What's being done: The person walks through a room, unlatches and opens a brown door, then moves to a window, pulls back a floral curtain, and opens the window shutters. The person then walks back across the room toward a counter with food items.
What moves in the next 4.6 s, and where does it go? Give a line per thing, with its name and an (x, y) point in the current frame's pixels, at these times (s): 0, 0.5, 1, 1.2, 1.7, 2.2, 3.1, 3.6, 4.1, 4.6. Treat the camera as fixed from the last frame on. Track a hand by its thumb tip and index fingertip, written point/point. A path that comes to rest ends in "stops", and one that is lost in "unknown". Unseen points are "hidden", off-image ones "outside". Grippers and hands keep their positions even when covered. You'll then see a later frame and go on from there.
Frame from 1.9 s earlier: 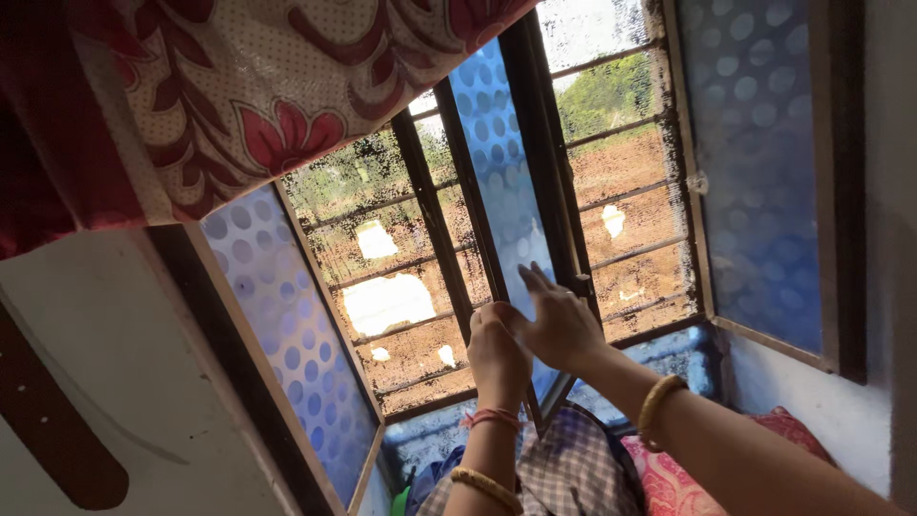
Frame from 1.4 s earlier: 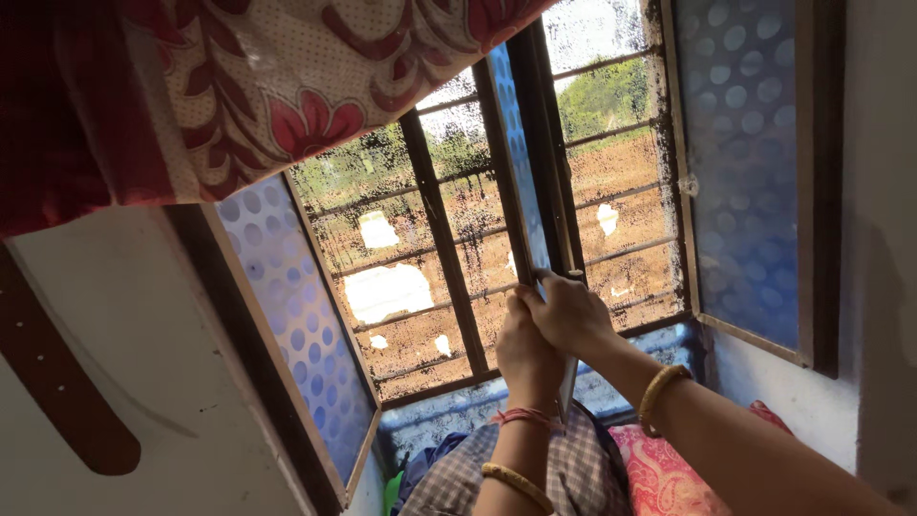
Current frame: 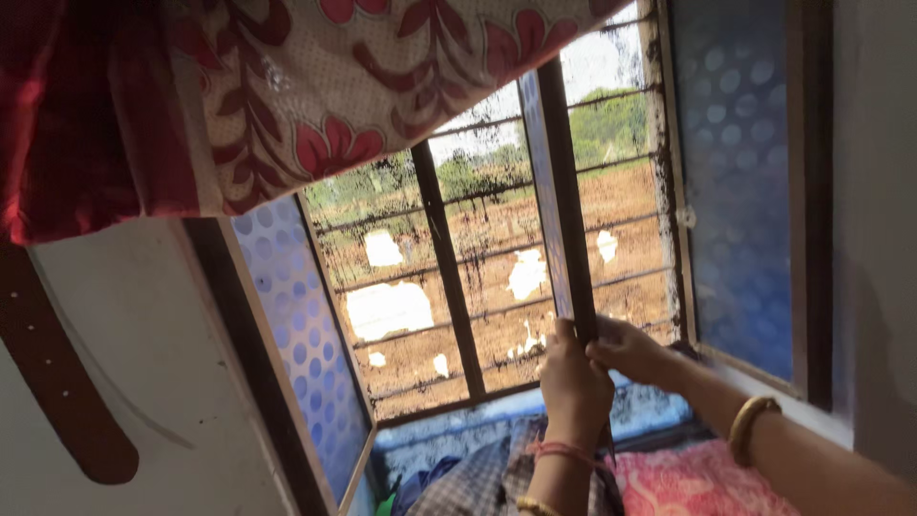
blue dotted window shutter with wooden frame: (560, 222) (593, 212) (587, 233) (588, 232) (584, 228) (579, 232) (479, 320) hidden hidden hidden
left hand: (592, 352)/(575, 328) (646, 346)/(611, 323) (502, 376)/(523, 336) (381, 425)/(389, 383) (277, 438)/(293, 375) (273, 446)/(291, 378) (257, 512)/(338, 471) outside unknown
right hand: (578, 348)/(566, 323) (622, 328)/(603, 327) (615, 339)/(604, 336) (615, 323)/(613, 296) (600, 350)/(602, 345) (603, 359)/(636, 317) outside/(255, 477) outside unknown

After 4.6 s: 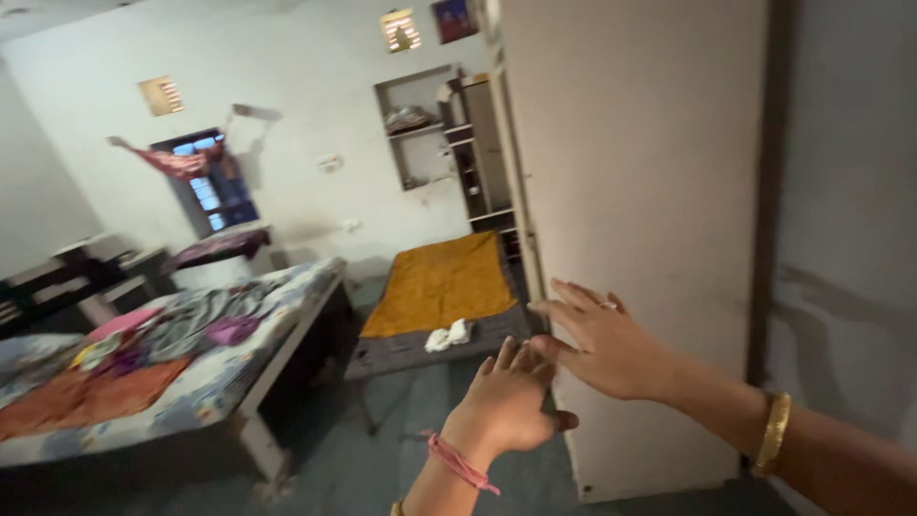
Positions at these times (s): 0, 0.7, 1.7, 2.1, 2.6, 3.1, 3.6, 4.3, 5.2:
left hand: (574, 425)/(550, 357) (365, 408)/(339, 370) (121, 439)/(86, 421) (15, 466)/outside outside outside outside outside outside
right hand: (537, 344)/(537, 303) (352, 359)/(340, 331) (109, 389)/(96, 375) (6, 430)/outside outside outside outside outside outside

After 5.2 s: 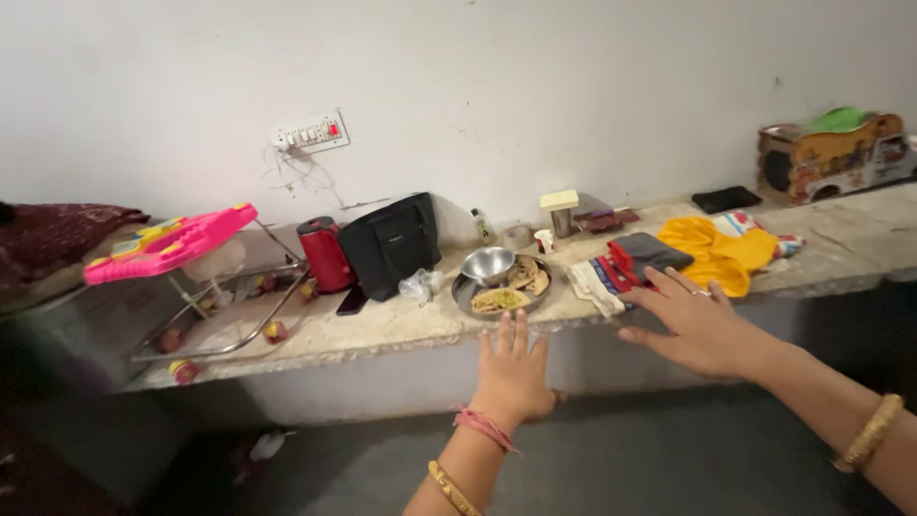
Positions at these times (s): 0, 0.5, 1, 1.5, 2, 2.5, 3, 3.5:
small metal key with key ring: hidden hidden hidden hidden (434, 282) (620, 171) outside outside
left hand: (563, 398)/(537, 333) (478, 290)/(476, 291) (452, 288)/(448, 280) (436, 298)/(432, 295) (428, 252)/(430, 248) (610, 165)/(619, 153) outside outside
right hand: (629, 336)/(626, 297) (542, 260)/(545, 240) (519, 244)/(523, 230) (548, 240)/(552, 227) (621, 236)/(626, 216) (698, 227)/(703, 195) outside outside

